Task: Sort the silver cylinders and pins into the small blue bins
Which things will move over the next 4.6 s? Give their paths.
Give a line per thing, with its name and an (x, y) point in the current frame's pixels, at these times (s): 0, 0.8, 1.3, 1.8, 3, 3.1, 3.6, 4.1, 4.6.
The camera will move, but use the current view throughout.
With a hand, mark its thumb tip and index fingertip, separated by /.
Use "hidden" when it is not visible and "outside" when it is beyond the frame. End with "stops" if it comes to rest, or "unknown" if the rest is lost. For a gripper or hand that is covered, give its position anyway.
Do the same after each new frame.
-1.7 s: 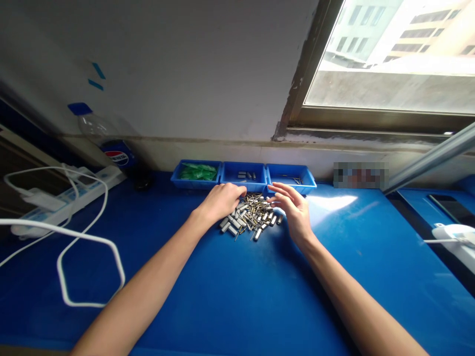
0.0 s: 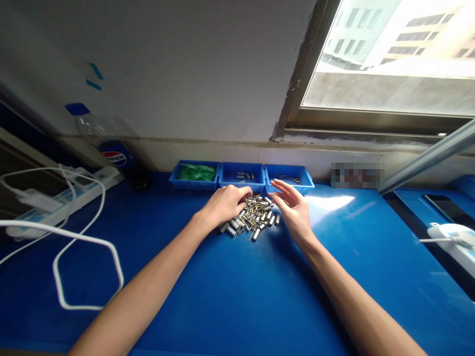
left hand: (244, 204)/(252, 200) (255, 194)/(257, 186) (258, 198)/(260, 191) (240, 200)/(249, 202) (254, 200)/(259, 192) (248, 198)/(256, 189) (240, 199)/(248, 196) (243, 195)/(254, 192) (257, 198)/(265, 190)
right hand: (272, 194)/(275, 181) (268, 198)/(267, 189) (265, 200)/(264, 196) (275, 193)/(277, 181) (264, 201)/(262, 198) (268, 197)/(267, 194) (271, 196)/(272, 187) (271, 196)/(271, 190) (263, 202)/(262, 195)

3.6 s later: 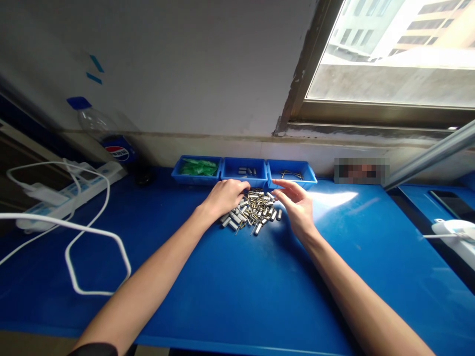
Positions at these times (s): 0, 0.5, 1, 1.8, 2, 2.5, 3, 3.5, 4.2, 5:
thin silver pin: hidden hidden hidden hidden hidden (262, 189) (274, 178) hidden hidden hidden
left hand: (241, 194)/(250, 191) (245, 190)/(255, 187) (258, 192)/(267, 185) (243, 193)/(251, 191) (243, 189)/(253, 187) (260, 188)/(261, 182) (250, 192)/(261, 191) (240, 192)/(251, 192) stops
right hand: (273, 191)/(273, 182) (272, 191)/(272, 185) (264, 196)/(263, 190) (275, 189)/(278, 176) (275, 189)/(275, 180) (269, 193)/(267, 183) (276, 187)/(276, 179) (273, 190)/(274, 178) (272, 191)/(270, 183) (272, 191)/(269, 184)

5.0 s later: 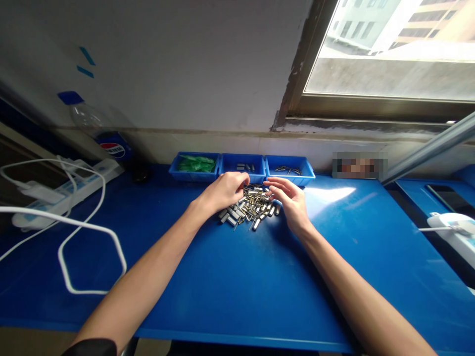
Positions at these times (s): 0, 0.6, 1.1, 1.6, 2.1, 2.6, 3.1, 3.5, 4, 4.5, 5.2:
left hand: (240, 189)/(248, 189) (252, 188)/(257, 187) (239, 191)/(250, 194) (237, 190)/(251, 188) (240, 187)/(253, 185) (249, 186)/(262, 172) (256, 192)/(260, 189) (238, 191)/(251, 191) (239, 190)/(243, 193) (238, 191)/(244, 195) (242, 192)/(249, 190)
right hand: (271, 186)/(268, 180) (263, 192)/(263, 188) (279, 182)/(282, 169) (275, 184)/(275, 176) (275, 183)/(273, 178) (271, 186)/(270, 180) (261, 194)/(260, 190) (284, 180)/(282, 171) (280, 182)/(276, 176) (278, 182)/(274, 179) (276, 183)/(271, 181)

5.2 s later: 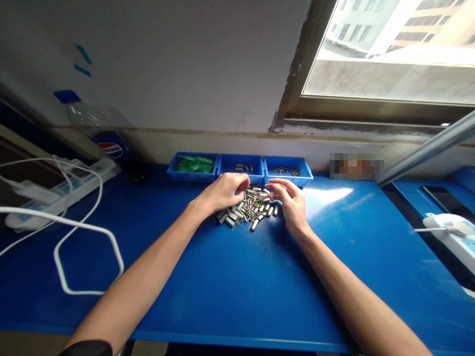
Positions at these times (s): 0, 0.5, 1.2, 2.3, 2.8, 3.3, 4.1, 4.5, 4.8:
left hand: (240, 192)/(247, 191) (247, 189)/(254, 189) (243, 193)/(245, 194) (237, 193)/(236, 195) (247, 189)/(248, 190) (249, 193)/(250, 195) (241, 195)/(244, 198) (242, 193)/(244, 195) (250, 189)/(252, 187)
right hand: (274, 184)/(269, 182) (260, 194)/(258, 189) (278, 183)/(278, 176) (275, 184)/(273, 180) (263, 192)/(262, 185) (258, 196)/(256, 192) (276, 183)/(276, 175) (276, 183)/(273, 178) (267, 188)/(265, 183)

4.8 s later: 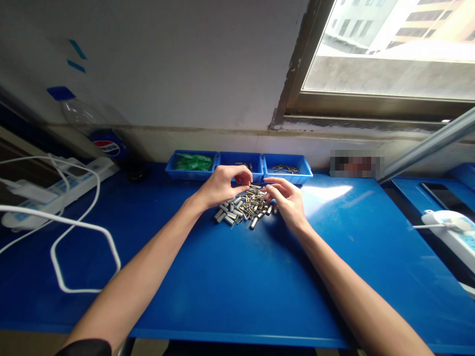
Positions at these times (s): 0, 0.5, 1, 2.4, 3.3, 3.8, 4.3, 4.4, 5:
left hand: (249, 187)/(251, 184) (252, 191)/(255, 185) (242, 193)/(251, 193) (254, 189)/(258, 180) (242, 184)/(251, 182) (259, 185)/(259, 176) (250, 188)/(257, 187) (250, 191)/(259, 191) (244, 191)/(251, 192)
right hand: (266, 186)/(264, 180) (261, 189)/(258, 187) (286, 178)/(284, 169) (260, 190)/(258, 186) (273, 181)/(271, 177) (261, 190)/(261, 182) (274, 181)/(267, 182) (277, 181)/(270, 179) (277, 182)/(273, 176)

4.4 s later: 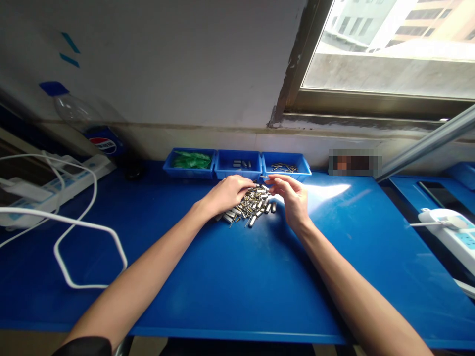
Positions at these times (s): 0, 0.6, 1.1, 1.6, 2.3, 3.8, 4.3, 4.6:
left hand: (249, 190)/(259, 190) (243, 190)/(251, 190) (247, 185)/(248, 188) (255, 182)/(254, 185) (239, 188)/(246, 192) (252, 185)/(260, 181) (238, 188)/(248, 189) (237, 186)/(248, 184)
right hand: (276, 179)/(269, 177) (277, 180)/(273, 174) (270, 184)/(266, 182) (262, 186)/(262, 181) (272, 182)/(273, 171) stops

